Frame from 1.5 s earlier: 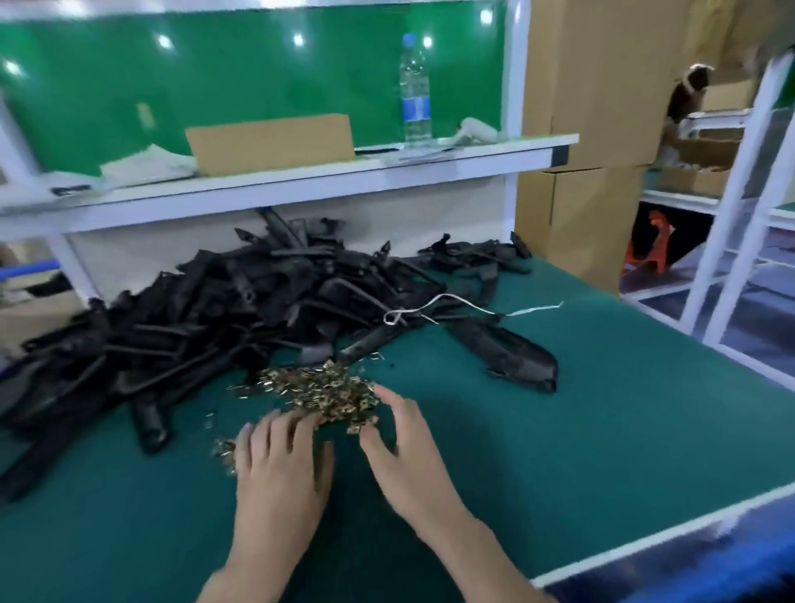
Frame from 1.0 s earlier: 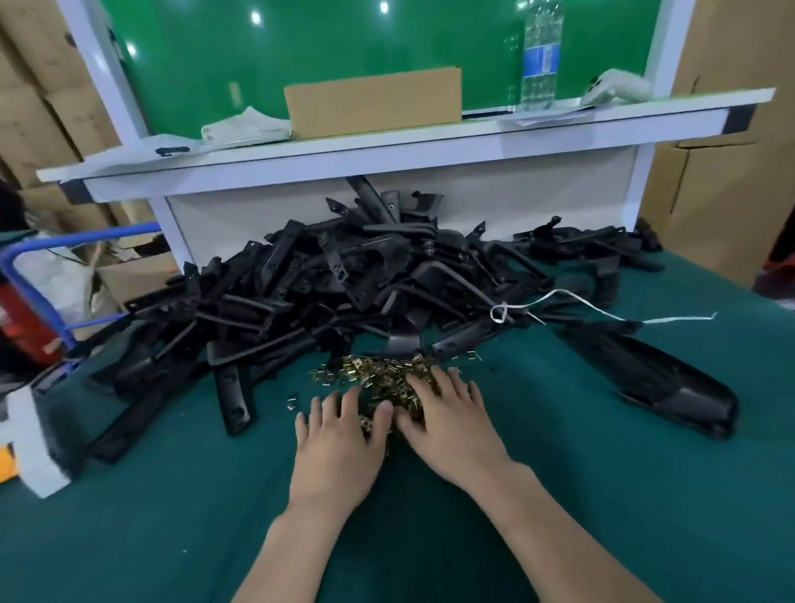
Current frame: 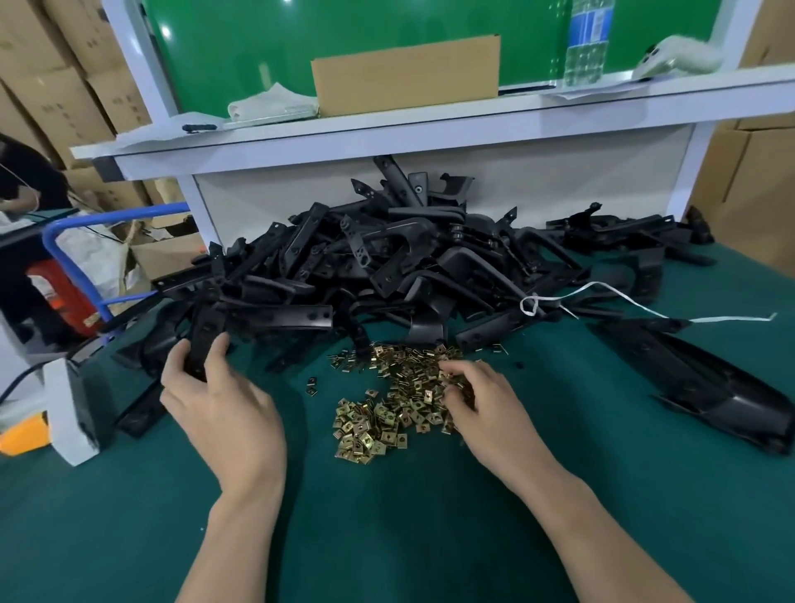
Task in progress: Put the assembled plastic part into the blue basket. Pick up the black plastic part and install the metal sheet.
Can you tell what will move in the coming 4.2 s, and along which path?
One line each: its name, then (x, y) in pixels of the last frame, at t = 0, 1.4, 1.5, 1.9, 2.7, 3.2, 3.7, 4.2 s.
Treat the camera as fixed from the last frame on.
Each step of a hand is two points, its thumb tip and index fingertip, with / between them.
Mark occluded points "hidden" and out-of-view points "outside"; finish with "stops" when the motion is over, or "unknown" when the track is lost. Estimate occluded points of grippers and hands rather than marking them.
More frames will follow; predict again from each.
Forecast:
black L-shaped plastic part: (236, 320) (513, 378) (510, 381) (460, 358) (498, 370) (499, 371) stops
left hand: (222, 379)/(219, 341) (458, 403)/(473, 368) (435, 383)/(441, 349) (430, 365)/(441, 372) (450, 418)/(422, 394) (427, 400)/(426, 394) (411, 376)/(417, 354) (394, 364)/(405, 353)
right hand: (446, 384)/(437, 359) (519, 329)/(479, 337) (507, 326)/(473, 340) (468, 350)/(463, 335) (519, 384)/(527, 378) (503, 385)/(511, 365) (501, 387)/(512, 370) (500, 389)/(511, 374)

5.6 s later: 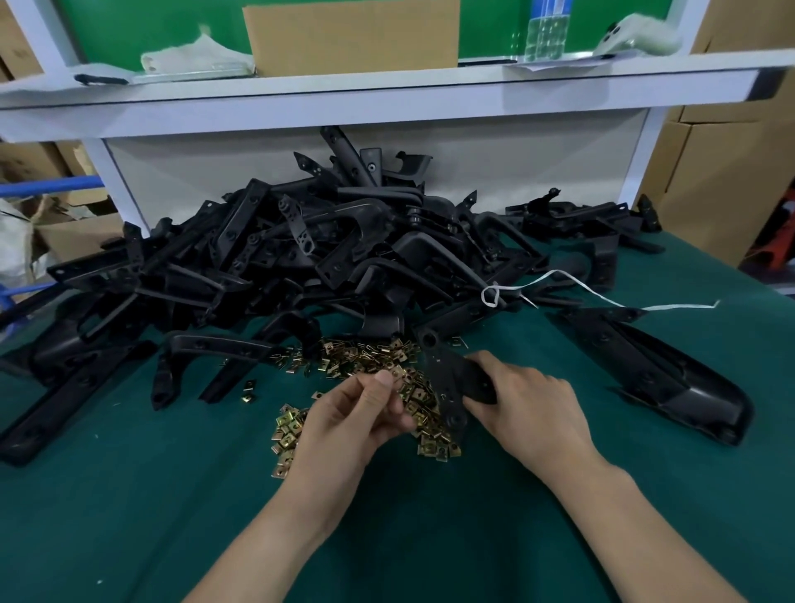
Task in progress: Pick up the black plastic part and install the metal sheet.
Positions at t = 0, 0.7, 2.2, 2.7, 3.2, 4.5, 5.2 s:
black L-shaped plastic part: (455, 379) (446, 388) (440, 395) (442, 395) (442, 396) (442, 405) (442, 406)
brass metal clip: (394, 375) (401, 377) (410, 385) (412, 383) (410, 385) (414, 395) (415, 395)
left hand: (384, 376)/(400, 392) (398, 379)/(404, 401) (405, 382)/(405, 417) (406, 382)/(408, 417) (401, 384)/(413, 344) (410, 401)/(419, 358) (408, 400)/(417, 363)
right hand: (455, 390)/(464, 361) (450, 395)/(459, 371) (447, 404)/(445, 374) (451, 405)/(449, 379) (447, 407)/(445, 375) (441, 412)/(439, 379) (445, 419)/(441, 387)

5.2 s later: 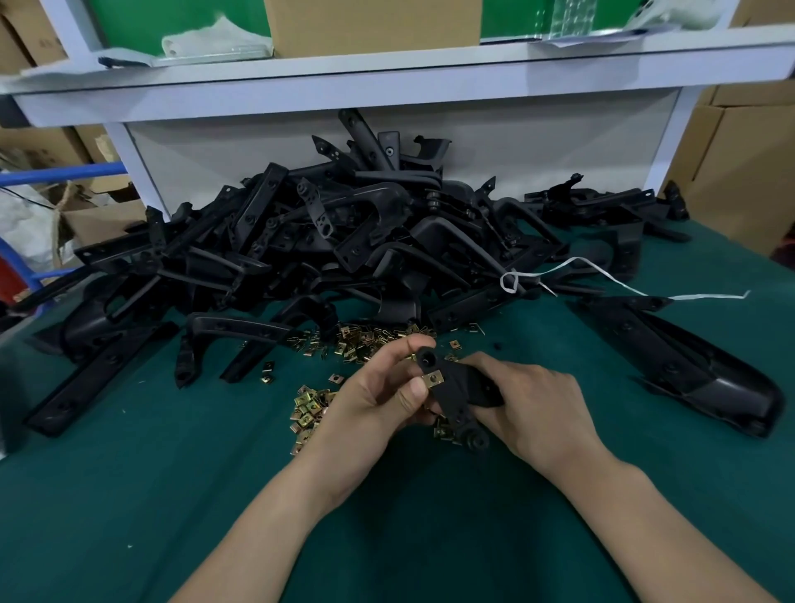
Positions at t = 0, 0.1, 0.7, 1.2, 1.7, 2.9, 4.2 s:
brass metal clip: (434, 378) (434, 378) (434, 381) (435, 383) (435, 379) (428, 378) (441, 356)
left hand: (426, 383)/(435, 346) (429, 382)/(436, 347) (426, 381)/(435, 352) (428, 383)/(435, 354) (430, 375)/(436, 353) (428, 371)/(438, 340) (409, 401)/(409, 389)
right hand: (462, 404)/(458, 372) (459, 405)/(459, 373) (464, 407)/(458, 373) (469, 409)/(458, 374) (466, 406)/(456, 371) (467, 401)/(466, 372) (461, 384)/(471, 356)

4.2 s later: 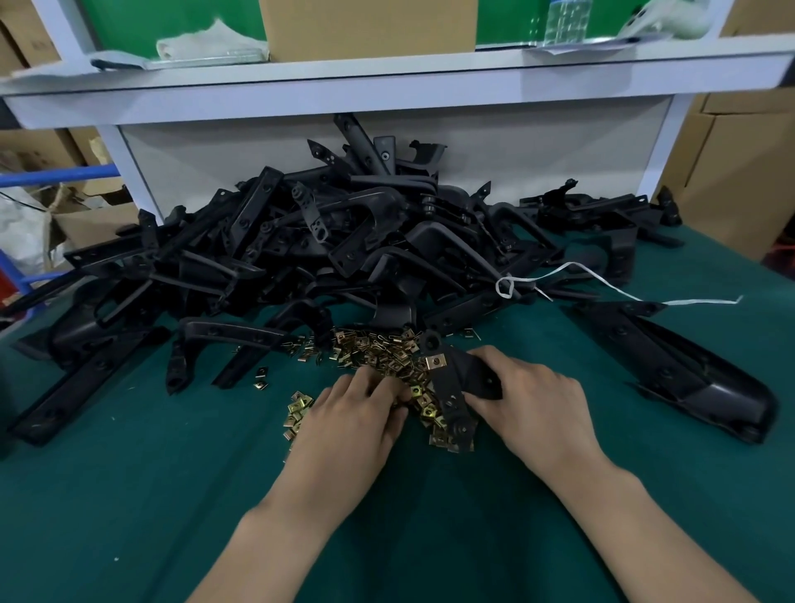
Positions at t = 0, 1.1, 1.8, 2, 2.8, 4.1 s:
black L-shaped plastic part: (460, 382) (460, 381) (466, 373) (469, 371) (467, 372) (475, 360)
brass metal clip: (436, 362) (437, 360) (445, 351) (451, 346) (449, 348) (458, 335)
brass metal clip: hidden hidden (412, 369) (423, 370) (378, 352) (437, 383)
left hand: (405, 407)/(404, 395) (378, 382)/(378, 377) (407, 372)/(427, 356) (421, 377)/(431, 352) (366, 341)/(390, 366) (432, 386)/(439, 372)
right hand: (456, 390)/(466, 361) (458, 390)/(467, 364) (462, 385)/(471, 359) (468, 383)/(474, 355) (466, 382)/(472, 357) (472, 372)/(492, 356)

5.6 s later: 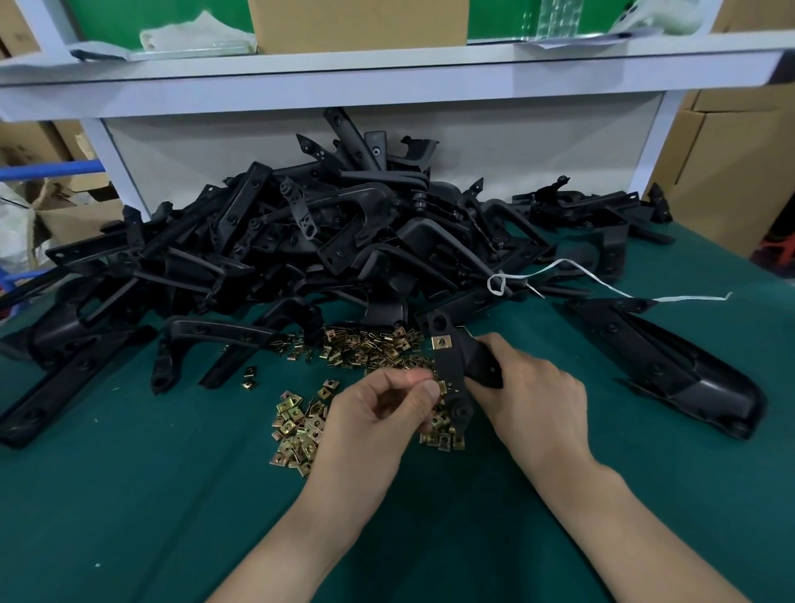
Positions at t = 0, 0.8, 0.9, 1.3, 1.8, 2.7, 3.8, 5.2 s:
black L-shaped plastic part: (461, 364) (456, 367) (456, 367) (456, 367) (454, 367) (431, 375) (430, 367) (424, 362)
brass metal clip: (441, 342) (435, 347) (434, 347) (433, 348) (431, 344) (403, 338) stops
brass metal clip: (440, 387) (440, 388) (440, 387) (441, 388) (436, 386) (411, 374) (413, 380) (414, 381)
left hand: (432, 386)/(436, 382) (434, 384)/(438, 384) (437, 383)/(440, 380) (439, 387)/(440, 380) (423, 384)/(444, 375) (398, 371)/(426, 374) stops
right hand: (461, 376)/(476, 355) (457, 377)/(477, 360) (456, 378)/(476, 361) (453, 378)/(477, 364) (456, 379)/(475, 363) (431, 395)/(422, 351) (430, 411)/(423, 338) (425, 413)/(418, 340)

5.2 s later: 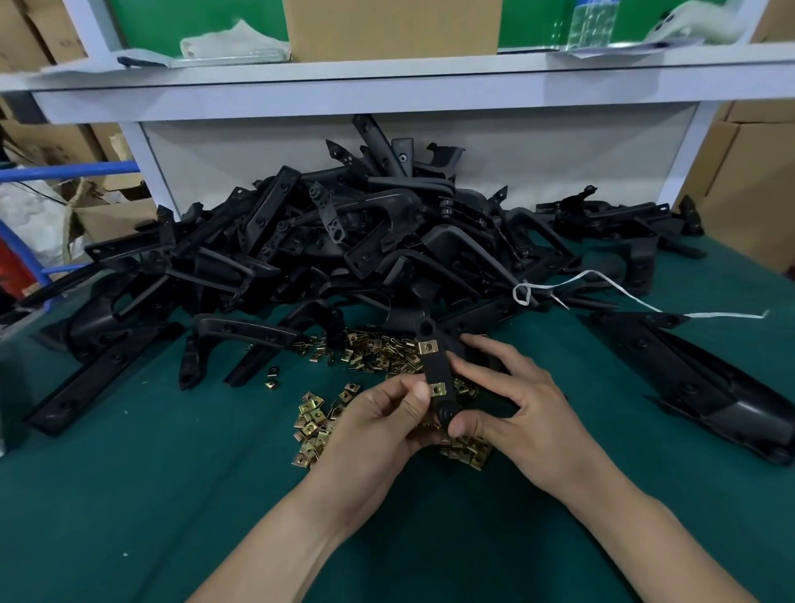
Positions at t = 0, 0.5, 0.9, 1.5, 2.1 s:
black L-shaped plastic part: (450, 370) (448, 371) (448, 366) (450, 363) (468, 404)
brass metal clip: (429, 347) (427, 345) (428, 339) (429, 334) (445, 319)
brass metal clip: (437, 389) (438, 387) (437, 380) (440, 376) (488, 328)
left hand: (422, 384)/(445, 394) (421, 382)/(441, 387) (421, 377)/(449, 377) (423, 374)/(449, 382) (405, 353)/(430, 335)
right hand: (451, 422)/(444, 348) (447, 422)/(443, 346) (444, 416)/(445, 344) (441, 435)/(442, 345) (530, 320)/(432, 355)

